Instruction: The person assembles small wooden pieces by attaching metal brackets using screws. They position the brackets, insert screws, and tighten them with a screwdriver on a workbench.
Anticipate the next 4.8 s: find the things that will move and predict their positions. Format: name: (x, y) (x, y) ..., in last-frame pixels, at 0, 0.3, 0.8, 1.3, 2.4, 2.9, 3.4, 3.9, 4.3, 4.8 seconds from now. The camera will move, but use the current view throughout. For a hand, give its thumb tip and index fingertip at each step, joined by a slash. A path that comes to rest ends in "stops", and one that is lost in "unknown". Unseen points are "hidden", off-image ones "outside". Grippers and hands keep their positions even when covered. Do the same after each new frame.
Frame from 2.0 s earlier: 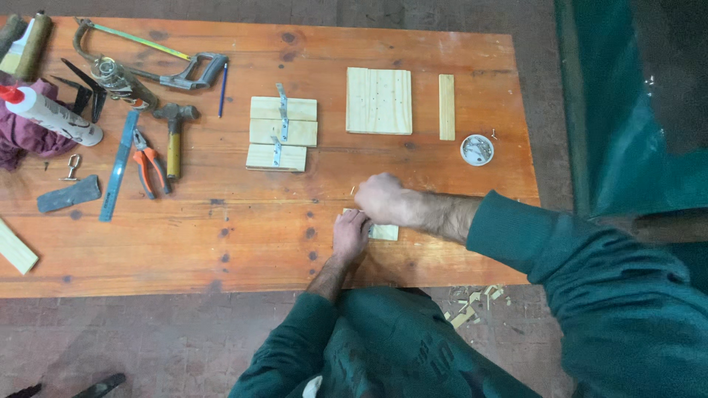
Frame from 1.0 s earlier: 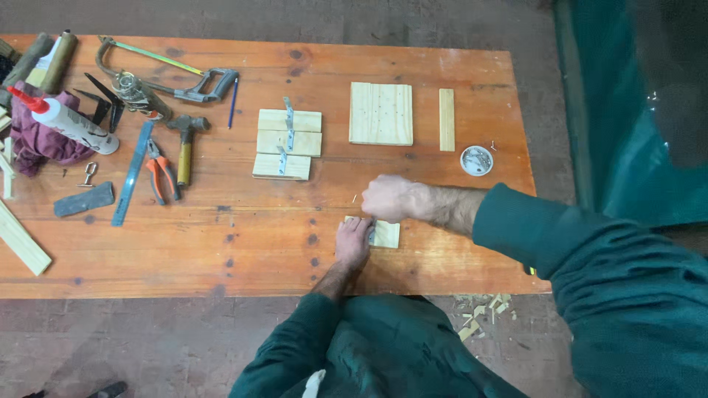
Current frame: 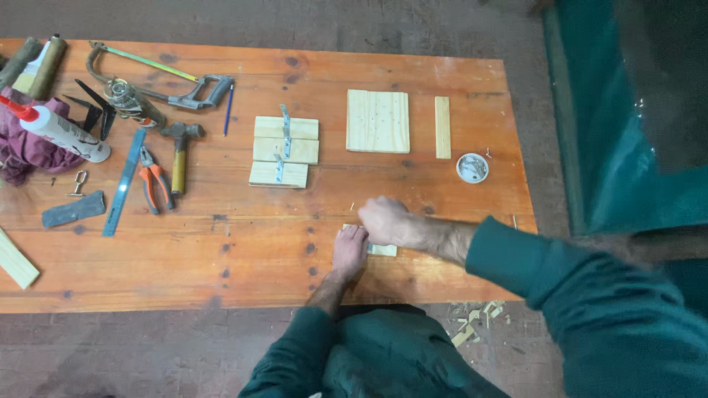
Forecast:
right hand: (376, 232)/(377, 230) (382, 230)/(382, 227) (378, 222)/(384, 216) (392, 229)/(388, 227) (375, 213)/(378, 219) (371, 223)/(375, 222) (372, 217)/(376, 215) (383, 227)/(383, 230) (377, 222)/(377, 223) (382, 225)/(382, 225)

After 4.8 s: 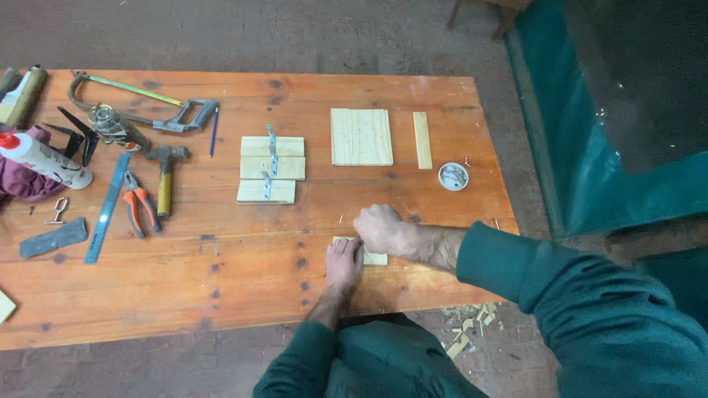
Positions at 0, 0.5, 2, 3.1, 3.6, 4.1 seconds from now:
screwdriver with black and green handle: hidden hidden hidden hidden (425, 238) (406, 228)
left hand: (362, 247)/(361, 242) (362, 247)/(361, 241) (362, 249)/(359, 243) (360, 247)/(359, 241) (351, 249)/(347, 234) (359, 274)/(356, 224)
right hand: (370, 234)/(370, 234) (371, 237)/(370, 234) (367, 233)/(368, 232) (366, 229)/(367, 229) (427, 246)/(422, 235) (413, 235)/(412, 226)

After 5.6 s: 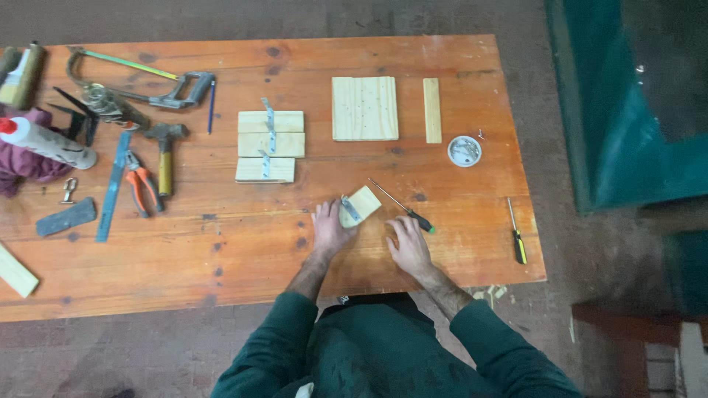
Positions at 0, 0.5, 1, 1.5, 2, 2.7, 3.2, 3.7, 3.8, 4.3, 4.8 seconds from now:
screwdriver with black and green handle: (407, 210) (407, 210) (407, 210) (407, 210) (407, 210) (413, 214) (397, 200) (372, 189) (373, 188) (368, 185) (367, 185)
small metal screw: hidden hidden hidden hidden hidden (401, 192) (326, 224) hidden hidden hidden hidden
left hand: (356, 229)/(343, 198) (361, 230)/(331, 187) (421, 213)/(419, 209) (453, 163)/(453, 158) (453, 150)/(452, 152) (405, 190)/(405, 186) (331, 225)/(329, 223) (344, 227)/(346, 217) (347, 226)/(349, 219) (348, 227)/(350, 217) (347, 218)/(347, 210)
right hand: (388, 238)/(386, 221) (402, 231)/(398, 220) (434, 215)/(433, 210) (461, 202)/(460, 198) (471, 205)/(469, 203) (413, 220)/(412, 200) (397, 218)/(400, 204) (370, 198)/(369, 190) (371, 201)/(373, 194) (358, 212)/(375, 193) (357, 213)/(375, 193)

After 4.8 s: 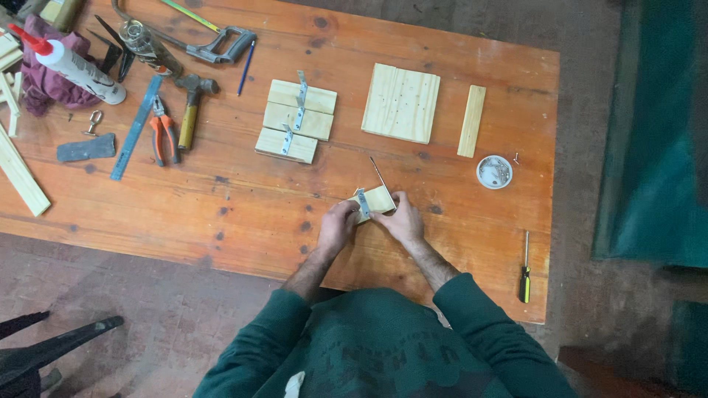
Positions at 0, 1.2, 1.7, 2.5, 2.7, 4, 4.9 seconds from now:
screwdriver with black and green handle: (386, 188) (382, 188) (426, 205) (397, 203) (394, 204) (365, 204) (365, 210)
right hand: (370, 215)/(392, 197) (371, 217)/(391, 199) (436, 215)/(432, 201) (412, 207)/(412, 198) (405, 207)/(408, 199) (379, 199)/(377, 196) (373, 203)/(370, 201)

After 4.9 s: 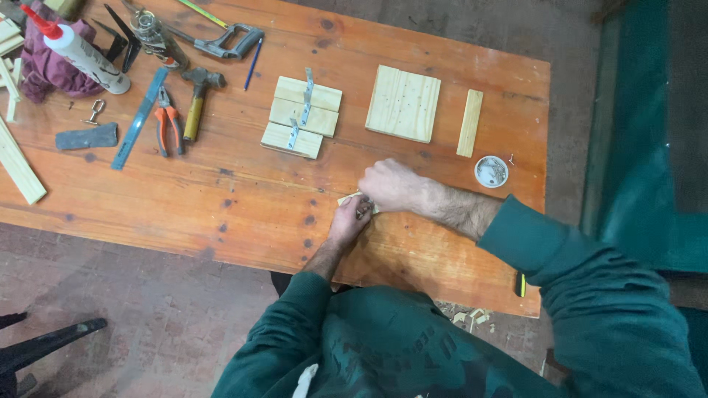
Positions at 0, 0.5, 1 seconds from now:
right hand: (379, 196)/(375, 194) (384, 188)/(383, 182) (383, 185)/(386, 178)

